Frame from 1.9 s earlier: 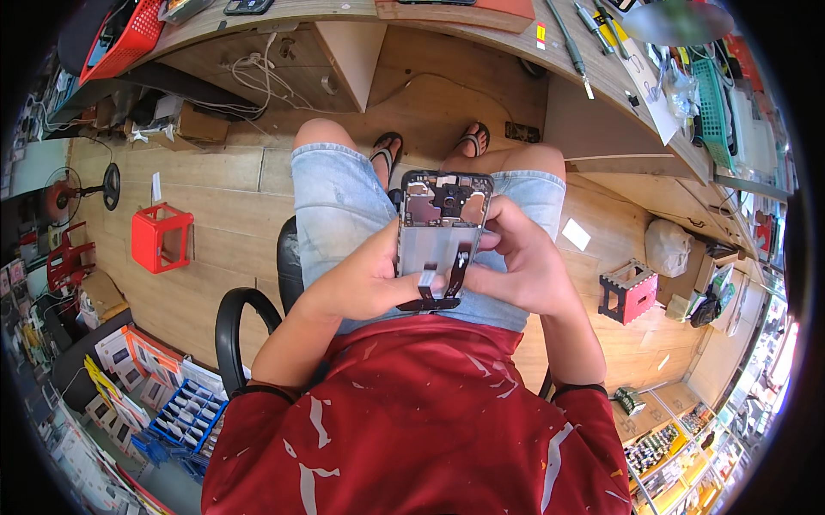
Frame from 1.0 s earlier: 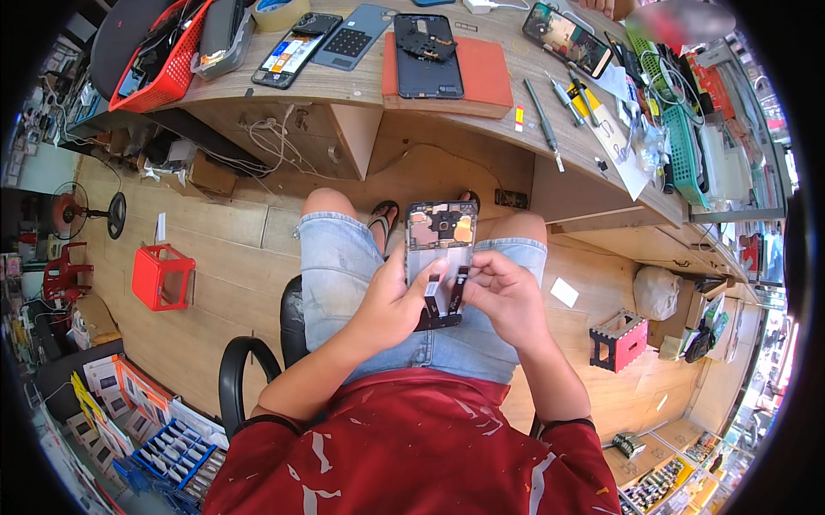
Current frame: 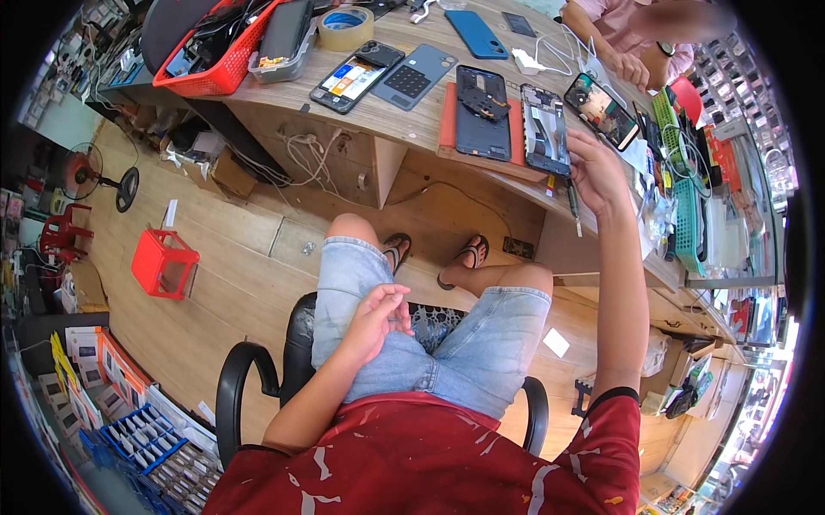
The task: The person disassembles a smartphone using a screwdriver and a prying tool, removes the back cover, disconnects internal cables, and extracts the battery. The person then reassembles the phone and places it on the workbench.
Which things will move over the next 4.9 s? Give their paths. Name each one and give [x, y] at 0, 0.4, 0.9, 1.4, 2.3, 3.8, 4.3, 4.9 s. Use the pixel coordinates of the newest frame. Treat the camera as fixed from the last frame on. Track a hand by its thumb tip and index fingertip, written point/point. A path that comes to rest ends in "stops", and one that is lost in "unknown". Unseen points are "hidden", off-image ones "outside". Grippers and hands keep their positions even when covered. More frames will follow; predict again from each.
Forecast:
opened phone chassis: [545, 130] [536, 128] [538, 127] [536, 125] [536, 125] [526, 72] [521, 64] [535, 66]
red book used as a work pad: [496, 134] [496, 134] [496, 134] [496, 134] [496, 134] [490, 78] [487, 70] [500, 72]
left hand: [396, 295]/[406, 291] [395, 295]/[407, 290] [394, 294]/[404, 290] [398, 294]/[409, 290] [374, 278]/[383, 276] [453, 91]/[442, 69] [452, 81]/[442, 59] [394, 92]/[390, 86]
right hand: [561, 135]/[551, 127] [553, 134]/[538, 126] [564, 124]/[548, 126] [573, 198]/[582, 186] [568, 176]/[585, 156] [518, 107]/[547, 101] [516, 100]/[545, 91] [513, 153]/[543, 140]

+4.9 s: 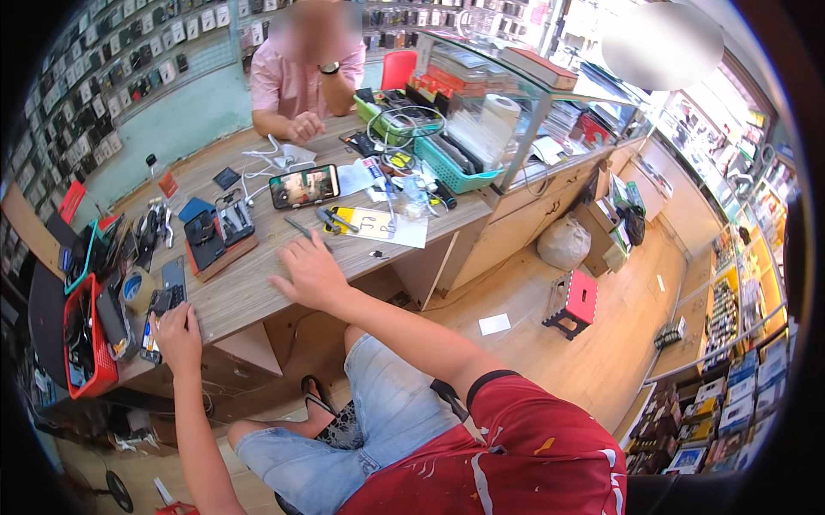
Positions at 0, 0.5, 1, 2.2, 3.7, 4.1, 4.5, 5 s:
orange-red hardcover book: [539, 67] [557, 61] [559, 34] [247, 292] hidden hidden hidden hidden
left hand: [189, 309]/[186, 307] [191, 308]/[186, 303] [189, 305]/[183, 303] [186, 307]/[177, 300] outside outside outside unknown
right hand: [273, 281]/[282, 252] [551, 57]/[571, 42] [556, 58]/[573, 44] [290, 309]/[268, 256] [324, 405]/[298, 396] [238, 476]/[237, 467] [183, 506]/[190, 503] unknown

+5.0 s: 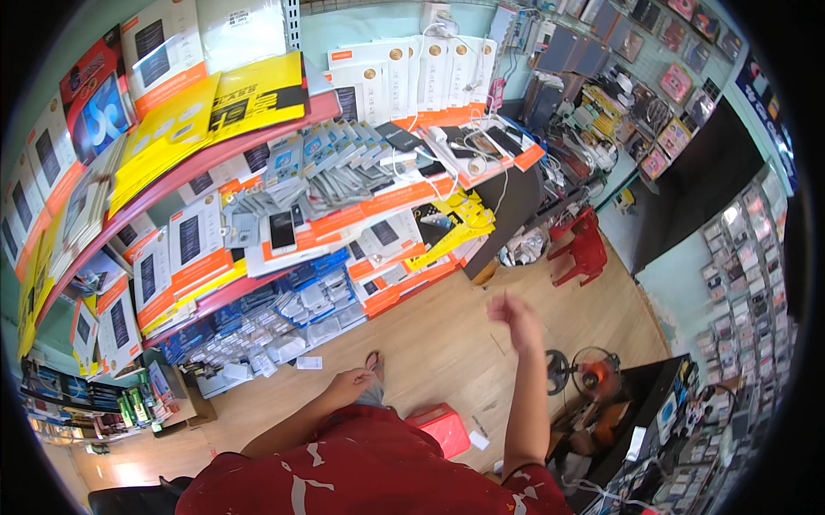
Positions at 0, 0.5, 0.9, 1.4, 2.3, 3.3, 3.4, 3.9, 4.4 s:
black smartphone: [398, 136] [398, 136] [406, 135] [416, 156] [355, 216] [376, 222] [380, 219] [420, 183] [424, 173]
white charging cable: [423, 170] [423, 170] [423, 170] [469, 196] [431, 177] stops
left hand: [374, 381]/[373, 374] [417, 256]/[421, 255] [411, 200]/[415, 199] [375, 167]/[393, 139] [320, 252]/[318, 191] [341, 253]/[337, 212] [345, 250]/[327, 219] [415, 193]/[349, 200] [430, 188]/[354, 185]
right hand: [508, 291]/[496, 298] [434, 144]/[437, 156] [424, 147]/[422, 153] [448, 182]/[440, 186] [447, 188]/[447, 194] [440, 140]/[433, 132] [439, 152]/[428, 143] [451, 181]/[419, 169] [453, 172]/[417, 167]

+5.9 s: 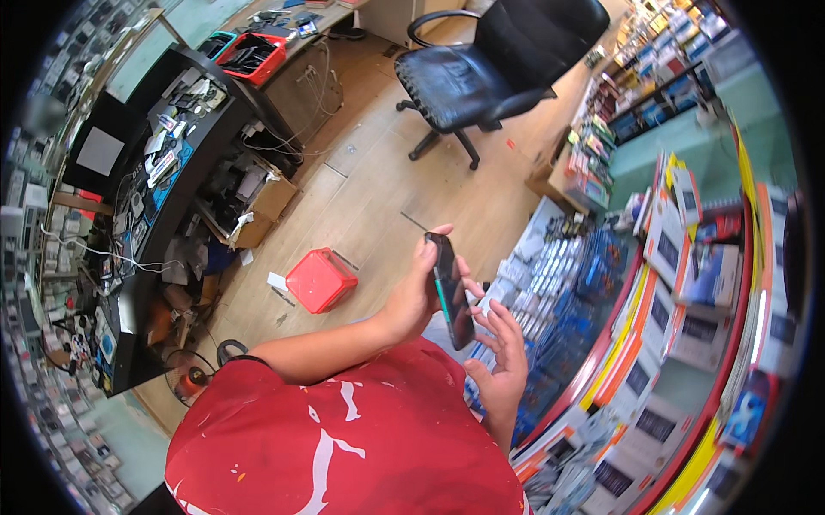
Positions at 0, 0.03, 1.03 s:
black smartphone: [450, 291] [449, 273] [352, 55]
left hand: [429, 243]/[450, 229] [425, 227]/[446, 216] [320, 42]/[336, 40]
right hand: [460, 361]/[492, 314] [468, 345]/[495, 298] [408, 84]/[412, 85]

